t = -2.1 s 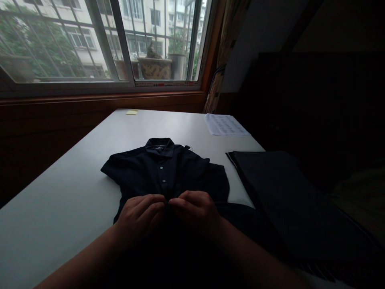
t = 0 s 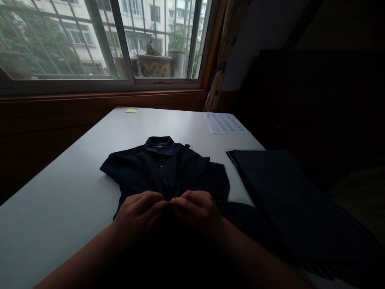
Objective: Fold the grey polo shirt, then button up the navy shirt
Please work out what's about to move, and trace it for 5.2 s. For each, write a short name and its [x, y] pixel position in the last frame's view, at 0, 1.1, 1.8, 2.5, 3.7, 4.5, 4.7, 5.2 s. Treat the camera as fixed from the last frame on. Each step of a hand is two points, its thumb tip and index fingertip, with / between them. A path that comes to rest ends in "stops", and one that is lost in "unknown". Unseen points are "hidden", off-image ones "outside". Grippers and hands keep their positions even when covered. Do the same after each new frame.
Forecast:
left hand: [162, 209]/[167, 205] [161, 206]/[165, 204] [162, 205]/[167, 201] [160, 201]/[165, 199] [160, 202]/[163, 202] [159, 200]/[162, 200] [158, 199]/[162, 199] [156, 195]/[160, 194]
right hand: [175, 207]/[172, 204] [171, 214]/[174, 211] [173, 213]/[175, 212] stops

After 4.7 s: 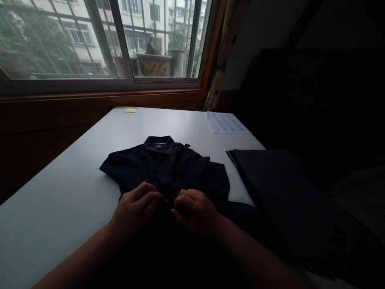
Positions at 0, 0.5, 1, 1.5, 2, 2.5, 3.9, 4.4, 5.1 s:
left hand: [158, 198]/[161, 198] [156, 195]/[160, 194] [158, 198]/[164, 194] [162, 203]/[168, 199] [162, 204]/[166, 201] stops

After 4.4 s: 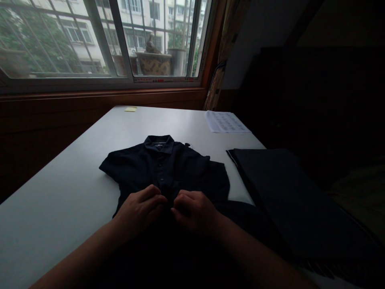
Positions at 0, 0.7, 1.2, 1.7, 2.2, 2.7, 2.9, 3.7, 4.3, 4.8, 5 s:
left hand: [163, 205]/[167, 202] [163, 205]/[167, 202] [162, 204]/[167, 201] [160, 202]/[166, 199] [156, 195]/[161, 195] [150, 188]/[155, 187] stops
right hand: [173, 211]/[176, 210] [174, 211]/[177, 211] [173, 211]/[176, 210] [174, 211]/[176, 210] [175, 208]/[173, 202] [186, 198]/[182, 189] [189, 189]/[186, 187] [185, 195]/[183, 189] [186, 197]/[182, 190] [188, 198]/[182, 194] [189, 196]/[183, 195]

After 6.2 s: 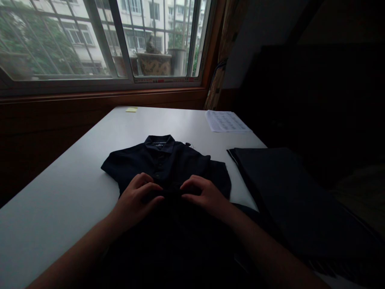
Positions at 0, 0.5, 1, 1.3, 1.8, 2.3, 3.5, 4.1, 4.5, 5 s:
left hand: [161, 196]/[162, 190] [163, 197]/[164, 197] [162, 197]/[165, 194] [169, 208]/[175, 202] [170, 210]/[177, 204] [168, 205]/[171, 206] [153, 222]/[160, 218] [162, 205]/[161, 202] [164, 207]/[173, 203] [168, 206]/[171, 205]
right hand: [183, 197]/[182, 191] [182, 196]/[183, 198] [183, 200]/[183, 204] [182, 201]/[182, 205] [181, 202]/[182, 206] [182, 196]/[182, 197] [181, 196]/[181, 197] [180, 197]/[180, 198] stops

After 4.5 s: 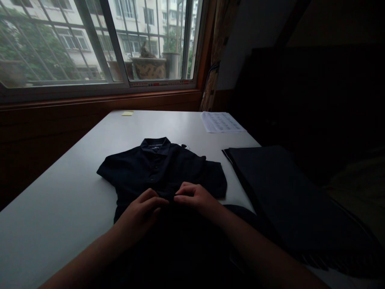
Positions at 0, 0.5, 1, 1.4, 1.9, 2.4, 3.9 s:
left hand: [160, 208]/[168, 205] [163, 208]/[167, 206] [160, 208]/[163, 209] [162, 209]/[165, 209] [160, 217]/[169, 210] [160, 218]/[169, 210] [161, 215]/[165, 215]
right hand: [174, 200]/[174, 201] [174, 200]/[174, 202] [173, 199]/[174, 201] [175, 195]/[175, 199] [173, 198]/[174, 201] [170, 203]/[171, 206] [169, 206]/[170, 209]

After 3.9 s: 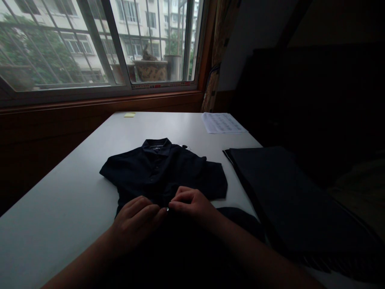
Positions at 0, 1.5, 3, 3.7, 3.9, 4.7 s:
left hand: [162, 215]/[165, 214] [164, 210]/[168, 205] [165, 210]/[165, 209] [165, 210]/[165, 211] stops
right hand: [169, 205]/[170, 209] [174, 199]/[175, 215] [174, 201]/[168, 210] stops

